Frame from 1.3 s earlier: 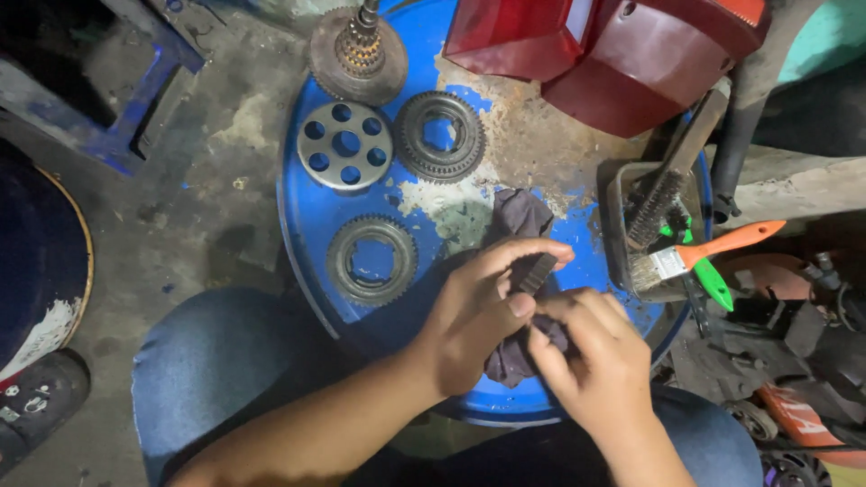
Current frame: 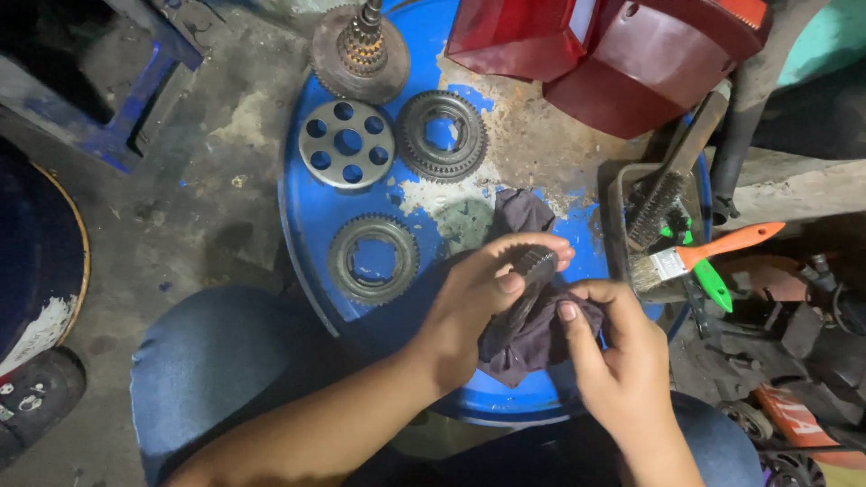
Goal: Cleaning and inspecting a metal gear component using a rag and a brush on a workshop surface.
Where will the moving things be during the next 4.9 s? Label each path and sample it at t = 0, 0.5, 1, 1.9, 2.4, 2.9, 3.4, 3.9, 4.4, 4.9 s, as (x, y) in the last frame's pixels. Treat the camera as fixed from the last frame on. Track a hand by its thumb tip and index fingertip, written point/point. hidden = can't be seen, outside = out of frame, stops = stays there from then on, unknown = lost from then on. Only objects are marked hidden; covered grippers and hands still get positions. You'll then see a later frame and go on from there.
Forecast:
dark metal ring gear: (518, 295) (532, 294) (538, 314) (545, 315) (546, 314) (545, 315) (546, 316) (543, 315) (549, 319) (544, 312)
dark purple rag: (541, 338) (540, 341) (557, 348) (544, 368) (548, 368) (538, 375) (545, 373) (534, 380) (553, 371) (554, 368)
left hand: (522, 278)/(562, 250) (545, 306)/(570, 259) (558, 338)/(580, 274) (564, 339)/(589, 282) (562, 336)/(586, 284) (563, 331)/(586, 283) (562, 336)/(590, 287) (563, 335)/(585, 286) (567, 348)/(592, 289) (559, 340)/(586, 281)
right hand: (568, 310)/(572, 299) (530, 320)/(543, 326) (529, 337)/(524, 321) (537, 340)/(525, 332) (549, 322)/(550, 326) (534, 343)/(533, 350) (548, 325)/(544, 321) (532, 343)/(526, 348) (556, 332)/(552, 324) (532, 351)/(548, 355)

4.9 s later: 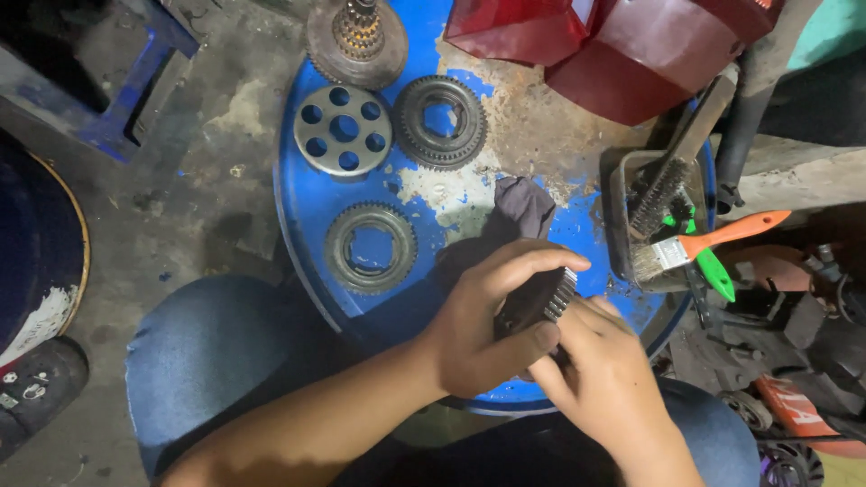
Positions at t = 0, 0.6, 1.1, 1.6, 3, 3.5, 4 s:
dark metal ring gear: (540, 300) (530, 275) (518, 278) (515, 284) (501, 278) stops
dark purple rag: (552, 357) (516, 353) (516, 346) (505, 349) (507, 348) (509, 345) (545, 326)
left hand: (555, 328)/(584, 269) (541, 284)/(571, 250) (533, 261)/(559, 251) (529, 259)/(561, 253) (491, 236)/(545, 222) (482, 233)/(547, 218) (490, 245)/(551, 220)
right hand: (530, 340)/(546, 344) (533, 334)/(531, 329) (540, 321)/(526, 313) (525, 338)/(513, 327) (518, 344)/(507, 325) (520, 339)/(515, 322) (591, 303)/(597, 292)

